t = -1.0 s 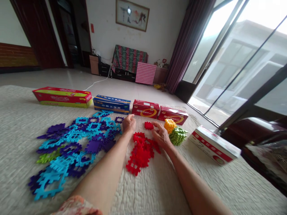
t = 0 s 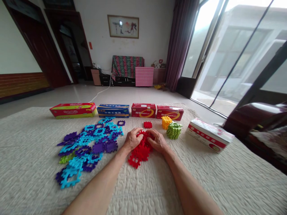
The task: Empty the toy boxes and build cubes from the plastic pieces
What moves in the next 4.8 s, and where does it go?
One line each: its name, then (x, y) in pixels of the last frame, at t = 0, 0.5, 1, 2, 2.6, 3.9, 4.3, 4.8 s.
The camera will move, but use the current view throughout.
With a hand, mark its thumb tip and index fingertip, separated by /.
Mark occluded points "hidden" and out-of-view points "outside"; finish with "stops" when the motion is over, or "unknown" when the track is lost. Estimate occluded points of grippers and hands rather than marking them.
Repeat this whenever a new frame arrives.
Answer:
red tile with large window opening: (143, 134) (144, 132) (143, 129) (147, 124) (147, 124) (152, 126) stops
left hand: (141, 135)/(144, 130) (138, 136)/(142, 129) (140, 131)/(140, 125) (133, 129)/(135, 127) stops
right hand: (149, 139)/(145, 133) (150, 136)/(146, 132) (149, 133)/(147, 127) (149, 129)/(147, 122) (148, 128)/(145, 120) (155, 133)/(152, 130) (155, 131)/(148, 124) (147, 136)/(143, 134)

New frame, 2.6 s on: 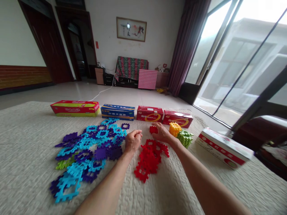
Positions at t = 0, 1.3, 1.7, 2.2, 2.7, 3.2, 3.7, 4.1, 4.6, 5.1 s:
red tile with large window opening: (154, 129) (160, 132) (161, 133) (161, 133) (161, 133) hidden hidden hidden hidden hidden
red tile with rounded hole: (151, 144) (151, 144) (151, 144) (151, 144) (149, 144) (151, 139) (161, 132) (161, 134) stops
right hand: (155, 134)/(151, 124) (162, 140)/(159, 136) (163, 138)/(155, 130) (155, 143)/(150, 141) (148, 149)/(148, 147) (153, 144)/(150, 138) (164, 136)/(158, 128) (160, 138)/(154, 133) (160, 138)/(155, 133) (163, 140)/(159, 133)

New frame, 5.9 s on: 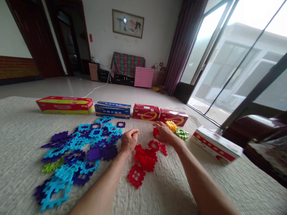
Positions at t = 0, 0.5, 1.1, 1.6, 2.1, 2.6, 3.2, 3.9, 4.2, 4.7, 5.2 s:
red tile with cut-out centre: (154, 146) (153, 144) (149, 142) (149, 143) (149, 142) (158, 127) (159, 129) (159, 129) hidden hidden hidden
solid red square tile: (147, 162) (147, 162) (147, 162) (147, 162) (147, 162) (147, 162) (147, 162) (150, 162) (157, 134) (156, 127) (156, 127)
right hand: (158, 134)/(152, 125) (151, 149)/(151, 145) (152, 145)/(151, 139) (151, 146)/(151, 144) (152, 147)/(147, 142) (161, 131)/(154, 125) (156, 148)/(148, 144) (152, 173)/(147, 161) (159, 142)/(152, 131) (157, 133)/(153, 123) (158, 133)/(150, 126)

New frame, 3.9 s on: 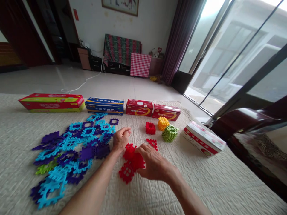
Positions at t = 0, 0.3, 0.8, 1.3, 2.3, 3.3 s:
solid red square tile: (139, 161) (147, 133) (148, 124) (148, 124) (149, 128) (151, 129)
right hand: (141, 169)/(137, 159) (150, 139)/(144, 129) (149, 129)/(146, 120) (150, 129)/(143, 122) (151, 134)/(143, 124) (145, 150)/(137, 145)

